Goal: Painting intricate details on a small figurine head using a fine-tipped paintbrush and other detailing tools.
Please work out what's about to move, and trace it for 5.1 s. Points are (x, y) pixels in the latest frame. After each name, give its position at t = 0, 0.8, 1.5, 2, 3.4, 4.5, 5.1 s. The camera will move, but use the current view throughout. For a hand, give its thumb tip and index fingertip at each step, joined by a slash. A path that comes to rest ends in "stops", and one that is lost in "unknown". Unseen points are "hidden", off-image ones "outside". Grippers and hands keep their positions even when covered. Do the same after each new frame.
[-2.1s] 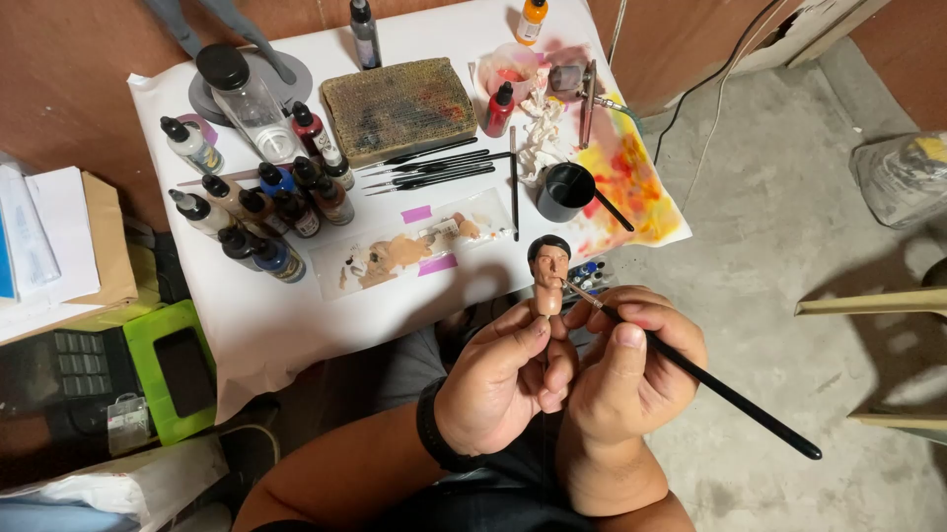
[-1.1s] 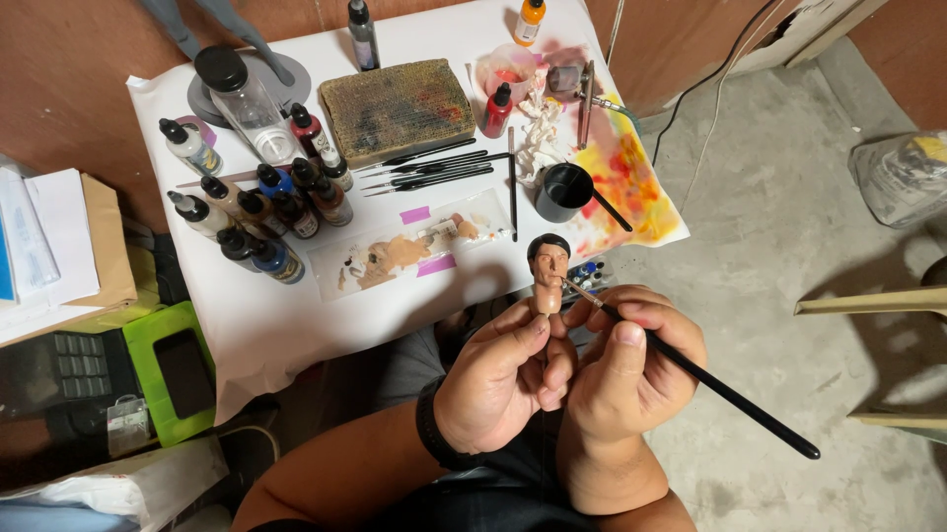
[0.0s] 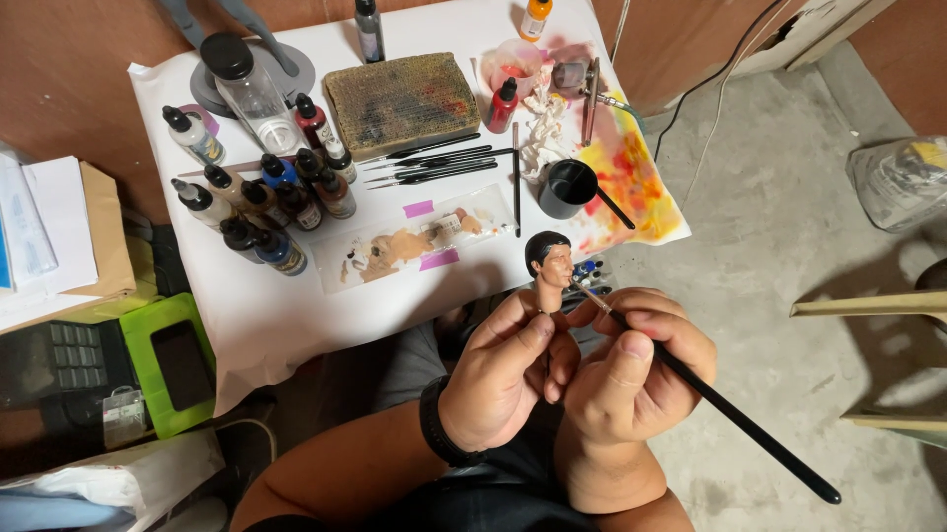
long black fine-tipped paintbrush: (704, 390) (701, 392) (699, 393) (699, 391) (719, 420) stops
right hand: (642, 342)/(640, 328) (634, 338)/(636, 327) (633, 340)/(638, 328) (636, 336)/(636, 326) (657, 374)/(655, 356) (649, 366)/(649, 352) (654, 367)/(654, 353)

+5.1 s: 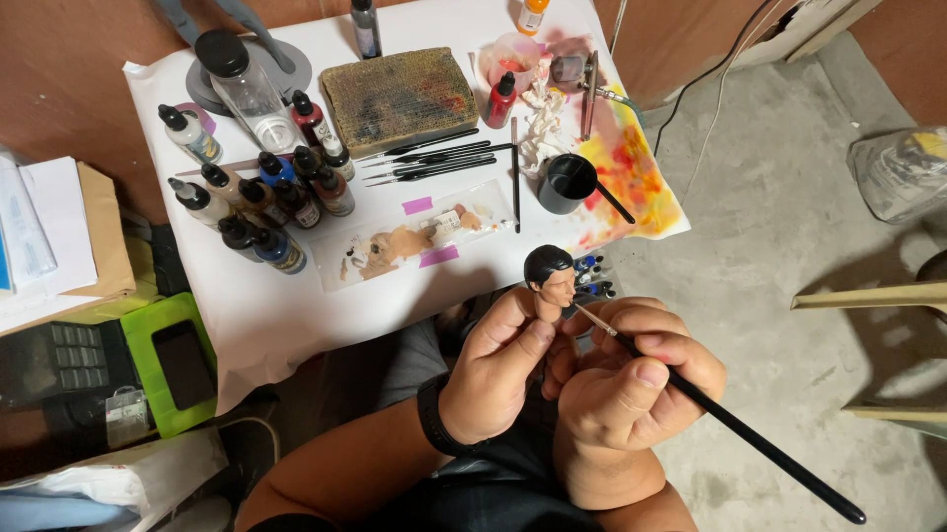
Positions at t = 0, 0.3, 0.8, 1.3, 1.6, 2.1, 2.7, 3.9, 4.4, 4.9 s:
black-haired figurine head on a stick: (550, 281) (551, 281) (551, 280) (552, 280) (550, 280) (549, 286) (546, 287) (544, 295) stops
long black fine-tipped paintbrush: (718, 412) (717, 412) (719, 412) (720, 413) (725, 412) (706, 430) (704, 430) (699, 445) (702, 448) (703, 453)
left hand: (549, 324)/(561, 327) (549, 322)/(565, 321) (548, 322)/(566, 321) (550, 319)/(563, 327) (547, 324)/(565, 314) (549, 325)/(559, 328) (546, 320)/(557, 334) (546, 332)/(555, 341) (547, 332)/(556, 338) (543, 339)/(549, 345)
right hand: (654, 362)/(653, 348) (649, 362)/(649, 348) (652, 363)/(652, 348) (653, 361)/(653, 347) (660, 362)/(658, 349) (651, 391)/(646, 369) (647, 389)/(644, 371) (650, 413)/(648, 389) (653, 414)/(650, 390) (655, 425)/(650, 399)

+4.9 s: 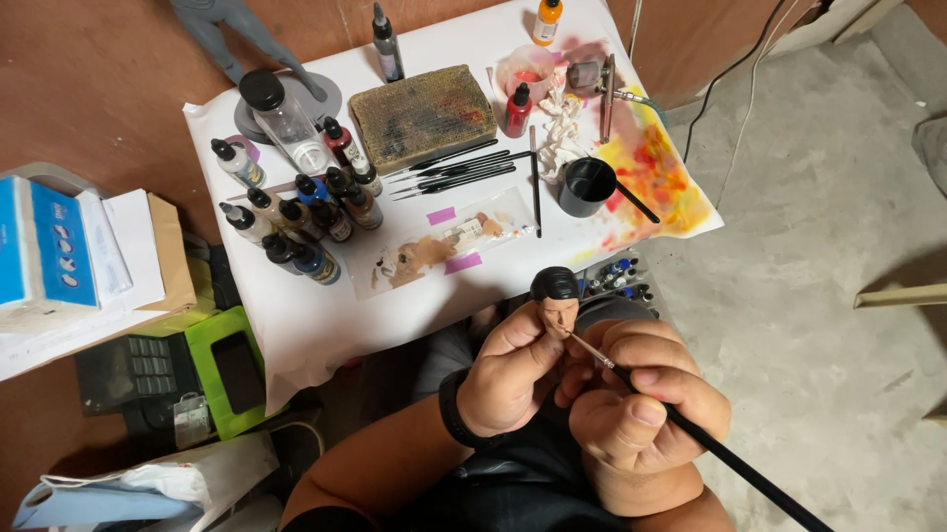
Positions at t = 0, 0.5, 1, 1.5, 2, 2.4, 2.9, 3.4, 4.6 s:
black-haired figurine head on a stick: (556, 300) (555, 302) (554, 302) (554, 302) (555, 301) (508, 269) (426, 182) (388, 131) (330, 289)
long black fine-tipped paintbrush: (704, 439) (699, 438) (695, 436) (695, 437) (697, 436) (709, 407) (613, 370) (610, 379) (442, 291)
left hand: (557, 336)/(564, 342) (555, 336)/(564, 342) (554, 336)/(564, 342) (555, 335)/(567, 340) (554, 336)/(564, 342) (519, 304)/(527, 322) (446, 211)/(454, 232) (417, 164)/(428, 172) (339, 311)/(349, 313)
right hand: (654, 411)/(654, 388) (650, 411)/(648, 385) (649, 413)/(650, 386) (650, 413)/(649, 387) (649, 414)/(649, 386) (657, 371)/(664, 353) (593, 336)/(584, 320) (596, 351)/(578, 331) (409, 281)/(417, 276)

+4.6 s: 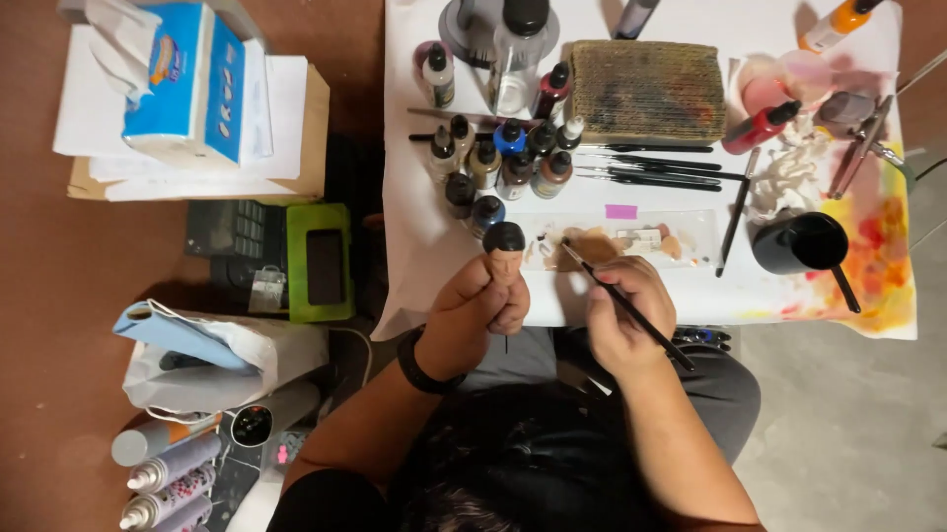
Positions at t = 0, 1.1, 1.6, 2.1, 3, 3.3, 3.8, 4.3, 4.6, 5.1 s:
black-haired figurine head on a stick: (505, 253) (510, 261) (510, 260) (510, 260) (712, 329) (757, 368) (770, 386) (778, 396) stops
long black fine-tipped paintbrush: (627, 306) (608, 290) (604, 283) (594, 270) outside outside outside outside stops
left hand: (504, 278)/(517, 287) (504, 280)/(514, 293) (506, 280)/(516, 293) (506, 280)/(516, 292) (723, 373)/(709, 379) (763, 399)/(755, 419) (770, 411)/(762, 439) (780, 419)/(771, 441) stops
right hand: (596, 281)/(602, 277) (569, 267)/(566, 269) (564, 260)/(560, 265) (553, 252)/(553, 260) (849, 518)/(868, 498) outside outside outside outside outside

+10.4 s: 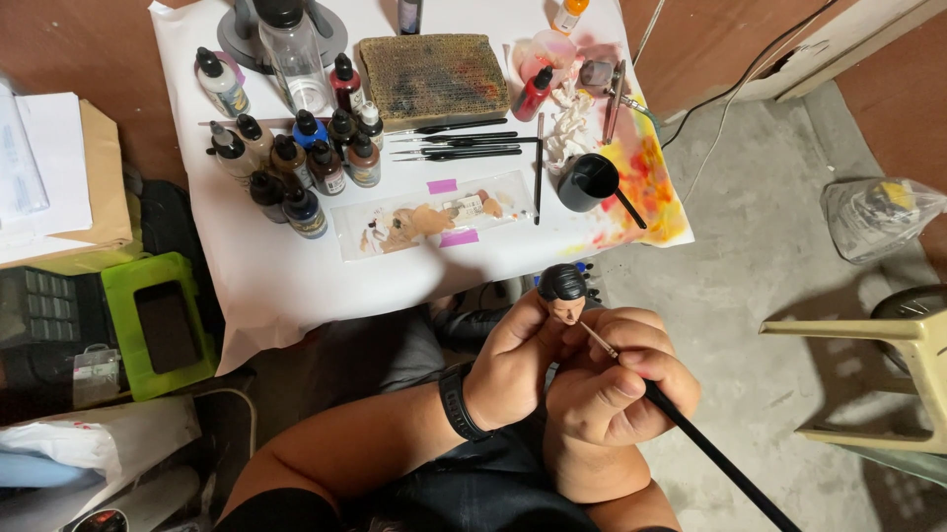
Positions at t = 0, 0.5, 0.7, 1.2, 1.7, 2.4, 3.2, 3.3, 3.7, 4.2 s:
black-haired figurine head on a stick: (562, 294) (563, 294) (563, 294) (557, 288) (554, 282) (559, 272) stops
left hand: (571, 311)/(566, 337) (566, 309)/(568, 337) (567, 312)/(567, 337) (565, 314)/(558, 333) (563, 316)/(564, 328) (562, 301)/(569, 317) stops
right hand: (634, 385)/(635, 367) (633, 390)/(633, 371) (634, 390)/(635, 371) (642, 385)/(646, 371) (623, 367)/(624, 362) (609, 341)/(611, 343) (600, 342)/(600, 345) stops

